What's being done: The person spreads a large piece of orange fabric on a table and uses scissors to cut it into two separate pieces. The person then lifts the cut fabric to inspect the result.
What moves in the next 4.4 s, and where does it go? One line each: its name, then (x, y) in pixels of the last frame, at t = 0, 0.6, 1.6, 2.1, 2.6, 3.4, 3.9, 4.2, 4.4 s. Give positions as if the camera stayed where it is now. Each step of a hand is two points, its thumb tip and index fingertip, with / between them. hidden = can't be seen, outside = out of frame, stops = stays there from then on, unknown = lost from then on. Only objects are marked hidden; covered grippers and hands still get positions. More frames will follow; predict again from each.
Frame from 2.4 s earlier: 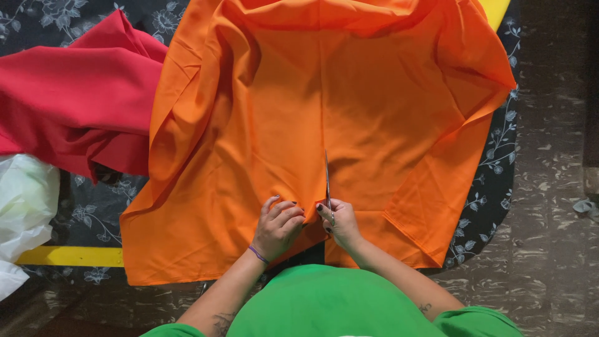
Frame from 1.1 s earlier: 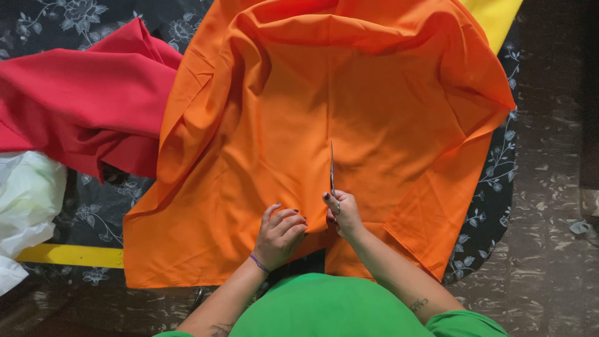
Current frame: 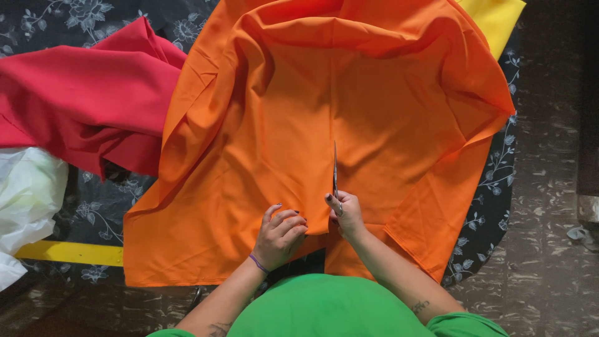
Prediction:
metal scissors: (335, 181) (334, 182) (335, 163) (335, 165) (336, 167) (337, 163) (336, 148) stops
right hand: (324, 191)/(334, 208) (322, 194)/(331, 206) (324, 173)/(335, 191) (324, 175)/(334, 191) (323, 177)/(334, 192) (330, 171)/(340, 185) (329, 157)/(341, 172) stops

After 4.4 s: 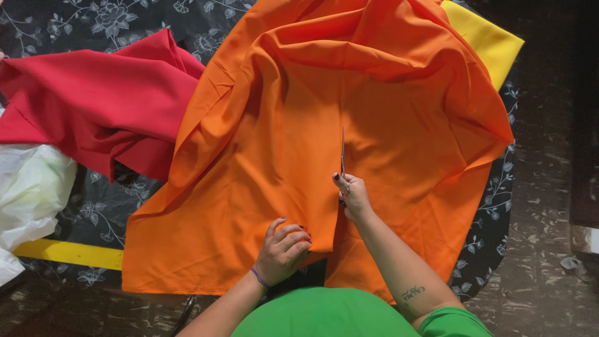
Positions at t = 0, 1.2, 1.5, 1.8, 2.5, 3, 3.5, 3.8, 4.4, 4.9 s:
metal scissors: (343, 166) (341, 165) (342, 153) (343, 147) (342, 149) (342, 151) (343, 145) (342, 134) stops
right hand: (334, 173)/(346, 187) (333, 171)/(345, 185) (335, 159)/(348, 176) (336, 153)/(348, 169) (332, 156)/(342, 168) (330, 157)/(343, 169) (336, 150)/(349, 166) (337, 139)/(351, 157) (335, 134)/(351, 152) (332, 137)/(337, 148)

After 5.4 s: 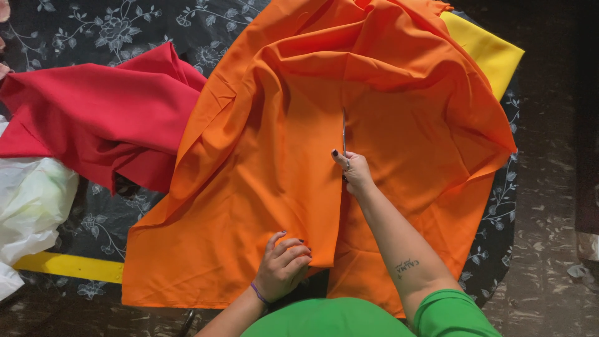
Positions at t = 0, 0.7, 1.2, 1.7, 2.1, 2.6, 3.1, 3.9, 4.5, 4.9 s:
large orange fabric: (330, 166) (328, 166) (327, 166) (317, 153) (318, 171) (333, 181) (349, 151) (365, 124) (368, 131) (369, 128)
metal scissors: (343, 145) (343, 146) (351, 172) (436, 265) (455, 293) (534, 324) (463, 165) (561, 41) outside (554, 85)
left hand: (308, 261)/(308, 261) (308, 262)/(308, 262) (289, 245)/(289, 243) (245, 255)/(222, 234) (222, 283)/(219, 283) (239, 311)/(236, 310) (279, 168)/(272, 153) (233, 29)/(231, 44) (150, 30)/(160, 45) (247, 70)/(235, 41)
right hand: (332, 149)/(340, 161) (329, 152)/(331, 160) (343, 176)/(343, 190) (415, 277)/(438, 280) (425, 303)/(436, 310) (483, 318)/(501, 324) (444, 186)/(457, 182) (519, 68)/(537, 57) outside (507, 103)/(542, 83)

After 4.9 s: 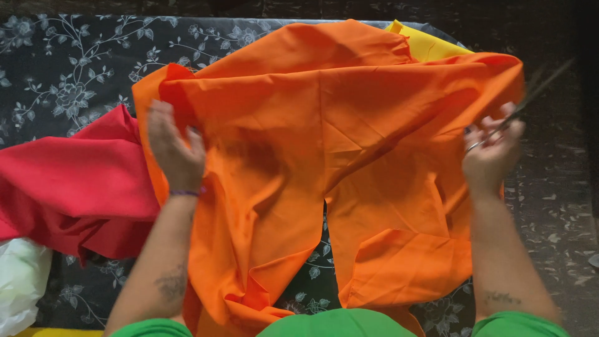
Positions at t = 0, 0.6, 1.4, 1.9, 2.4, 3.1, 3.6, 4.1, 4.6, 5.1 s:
large orange fabric: (326, 173) (326, 181) (325, 197) (322, 198) (319, 194) (317, 197) (316, 197) (316, 198) (314, 201) (305, 203)
metal scissors: (517, 110) (411, 229) (339, 280) (327, 253) (328, 247) (330, 250) (330, 250) (330, 251) (329, 249) (326, 233)
left hand: (191, 131)/(169, 110) (289, 272)/(275, 226) (313, 286)/(306, 281) (313, 297)/(307, 298) (316, 299)/(311, 299) (317, 302)/(311, 304) (317, 303)/(311, 304) (317, 303)/(311, 304) (314, 305)/(308, 308) (305, 309)/(299, 311)
right hand: (470, 130)/(503, 110) (390, 243)/(415, 226) (333, 300)/(330, 293) (317, 263)/(317, 262) (318, 258)/(321, 268) (318, 259)/(324, 274) (318, 262)/(321, 268) (318, 262)/(321, 268) (320, 258)/(324, 269) (319, 246)/(323, 255)

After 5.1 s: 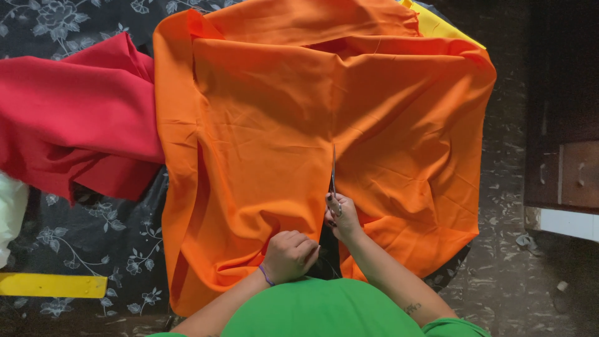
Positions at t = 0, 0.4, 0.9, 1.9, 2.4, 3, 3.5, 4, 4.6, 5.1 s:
metal scissors: (334, 184) (333, 186) (332, 188) (332, 178) (334, 171) (333, 173) (333, 176) (333, 170) (333, 157) (333, 158)
right hand: (329, 194)/(328, 205) (328, 197)/(330, 210) (323, 198)/(331, 209) (325, 185)/(331, 197) (327, 180)/(331, 193) (326, 181)/(330, 193) (323, 182)/(329, 193) (326, 178)/(330, 190) (326, 164)/(331, 178) (325, 165)/(331, 178)

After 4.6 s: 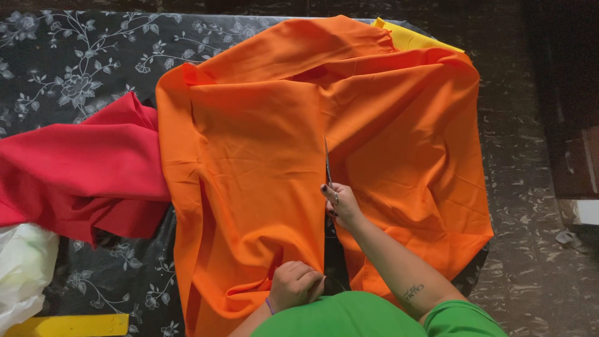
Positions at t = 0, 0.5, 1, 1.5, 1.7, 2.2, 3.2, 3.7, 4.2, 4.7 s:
metal scissors: (329, 177) (329, 177) (329, 179) (330, 178) (330, 174) (327, 161) (328, 160) (328, 162) (327, 162) (329, 154)
right hand: (322, 185)/(330, 197) (322, 185)/(330, 197) (319, 186)/(324, 195) (318, 186)/(326, 195) (323, 181)/(330, 192) (322, 168)/(331, 180) (319, 166)/(326, 179) (318, 168)/(319, 176) (317, 169)/(314, 173) (323, 157)/(331, 173)

